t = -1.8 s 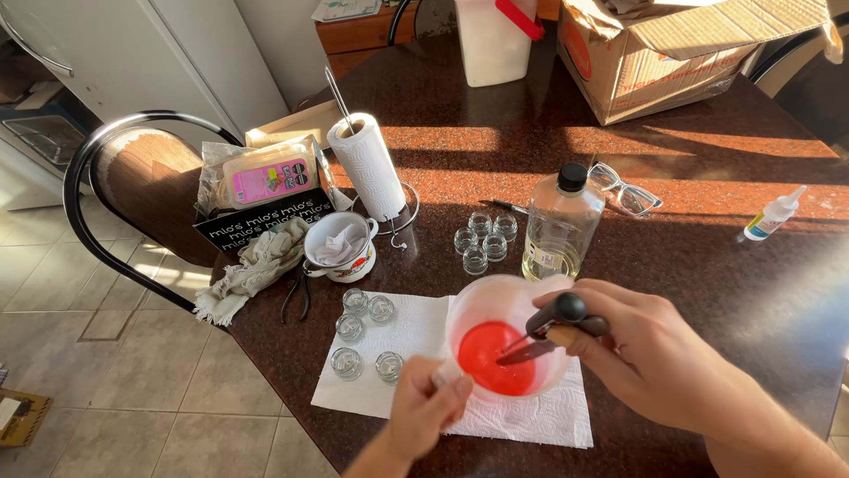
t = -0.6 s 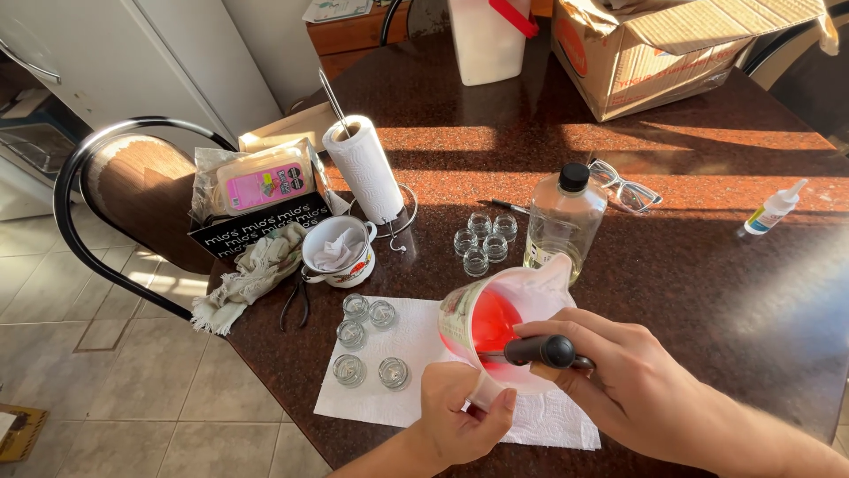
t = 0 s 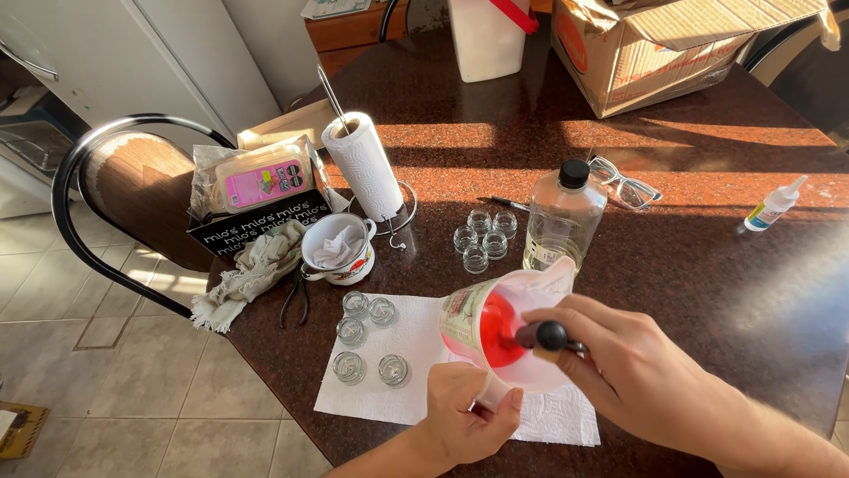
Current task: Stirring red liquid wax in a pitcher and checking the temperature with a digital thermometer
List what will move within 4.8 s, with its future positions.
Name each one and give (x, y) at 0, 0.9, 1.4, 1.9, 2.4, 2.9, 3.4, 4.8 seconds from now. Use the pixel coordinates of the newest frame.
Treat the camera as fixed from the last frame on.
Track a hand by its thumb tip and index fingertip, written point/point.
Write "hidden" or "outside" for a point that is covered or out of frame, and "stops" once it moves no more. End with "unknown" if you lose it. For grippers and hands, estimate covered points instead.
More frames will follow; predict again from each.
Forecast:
black-handled metal stirring utensil: (529, 336) (520, 352) (526, 336) (528, 320) (529, 331) (521, 350) (529, 321) (524, 333)
right hand: (551, 349)/(525, 325) (545, 367)/(513, 335) (548, 351)/(516, 326) (558, 336)/(526, 302) (551, 348)/(526, 317) (543, 364)/(513, 337) (553, 338)/(531, 307) (545, 349)/(516, 320)

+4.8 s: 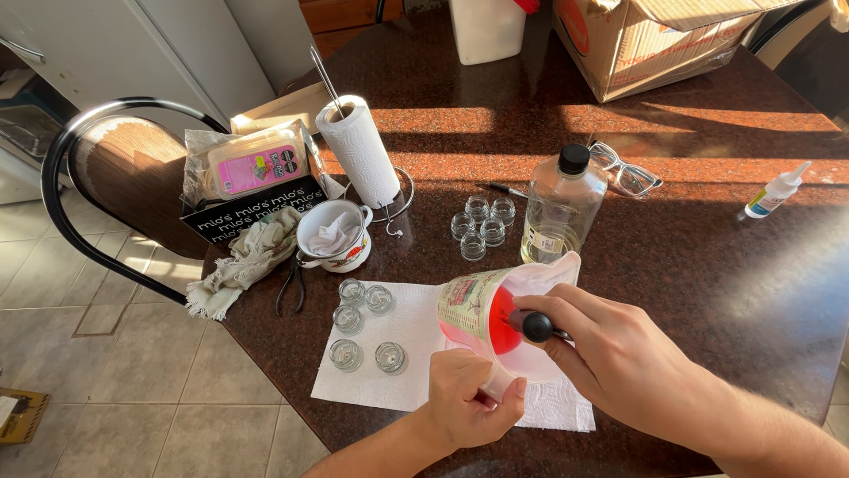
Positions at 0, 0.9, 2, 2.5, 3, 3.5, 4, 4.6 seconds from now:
black-handled metal stirring utensil: (523, 321) (532, 300) (520, 330) (530, 306) (523, 327) (527, 308) (519, 325) (528, 307)
right hand: (544, 337)/(514, 308) (559, 317)/(537, 287) (537, 345)/(512, 320) (545, 320)/(542, 310) (549, 339)/(516, 315) (548, 324)/(540, 312) (531, 340)/(511, 316) (544, 323)/(528, 293)

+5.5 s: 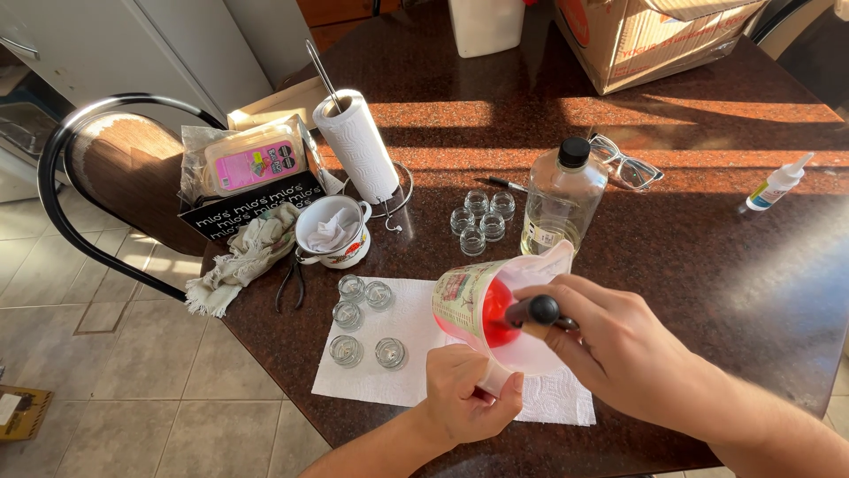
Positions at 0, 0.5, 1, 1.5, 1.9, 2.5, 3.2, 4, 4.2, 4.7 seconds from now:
black-handled metal stirring utensil: (520, 313) (526, 301) (516, 317) (528, 283) (511, 313) (521, 308) (525, 306) (528, 316) (521, 332) (540, 302)
right hand: (533, 328)/(513, 300) (543, 315)/(528, 296) (529, 333)/(510, 312) (563, 298)/(538, 269) (529, 330)/(509, 302) (539, 324)/(522, 299) (546, 324)/(526, 292) (553, 329)/(532, 299) (544, 346)/(523, 315) (559, 320)/(543, 284)

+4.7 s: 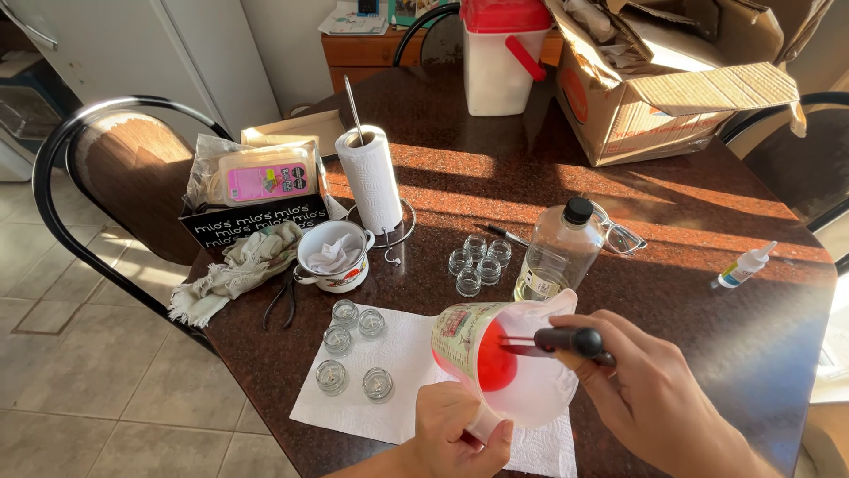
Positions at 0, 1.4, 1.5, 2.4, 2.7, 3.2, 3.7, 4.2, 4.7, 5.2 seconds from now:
black-handled metal stirring utensil: (547, 341) (541, 334) (537, 342) (524, 367) (539, 345) (522, 369) (536, 345) (537, 346) (523, 363) (534, 346)
right hand: (564, 360)/(550, 325) (565, 355)/(546, 318) (566, 363)/(545, 329) (547, 386)/(525, 353) (559, 366)/(545, 330) (542, 388)/(519, 361) (560, 364)/(545, 332) (563, 368)/(543, 335) (543, 383)/(523, 352) (552, 367)/(538, 337)

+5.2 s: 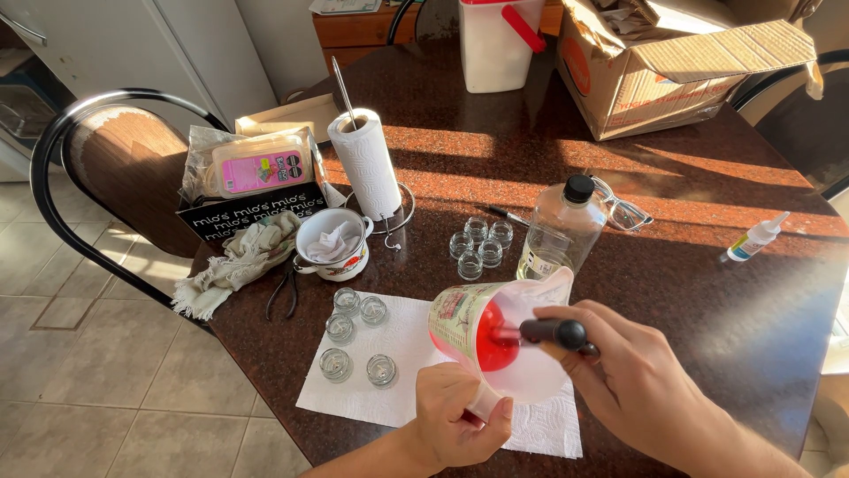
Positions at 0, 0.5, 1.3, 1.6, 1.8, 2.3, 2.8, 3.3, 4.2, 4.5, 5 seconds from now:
black-handled metal stirring utensil: (535, 331) (538, 326) (539, 317) (523, 348) (528, 344) (521, 351) (539, 326) (540, 320) (532, 340) (530, 341) (524, 349)
right hand: (553, 352)/(538, 321) (565, 347)/(543, 309) (559, 343)/(545, 301) (548, 367)/(522, 334) (549, 362)/(531, 331) (548, 371)/(520, 338) (557, 346)/(541, 314) (556, 342)/(545, 307) (553, 360)/(535, 330) (550, 360)/(532, 330) (543, 368)/(518, 338)

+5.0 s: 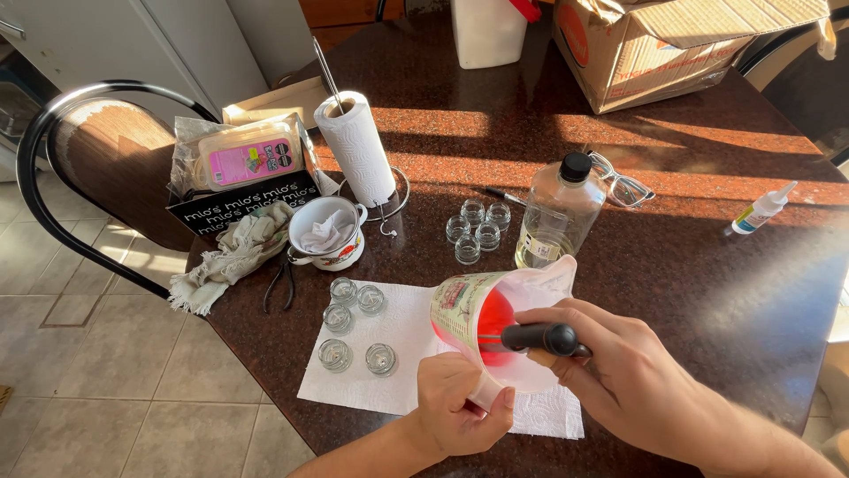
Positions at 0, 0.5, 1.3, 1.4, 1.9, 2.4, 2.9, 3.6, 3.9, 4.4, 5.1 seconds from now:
black-handled metal stirring utensil: (519, 339) (530, 318) (517, 337) (519, 330) (519, 339) (532, 307) (526, 329) (532, 325) (524, 333) (532, 312) (529, 311)
right hand: (539, 357)/(513, 327) (554, 338)/(531, 305) (535, 356)/(511, 328) (539, 348)/(516, 318) (541, 356)/(513, 329) (553, 329)/(536, 291) (549, 348)/(528, 315) (561, 347)/(537, 310) (542, 354)/(518, 325) (557, 333)/(536, 296) (555, 334)/(532, 295)

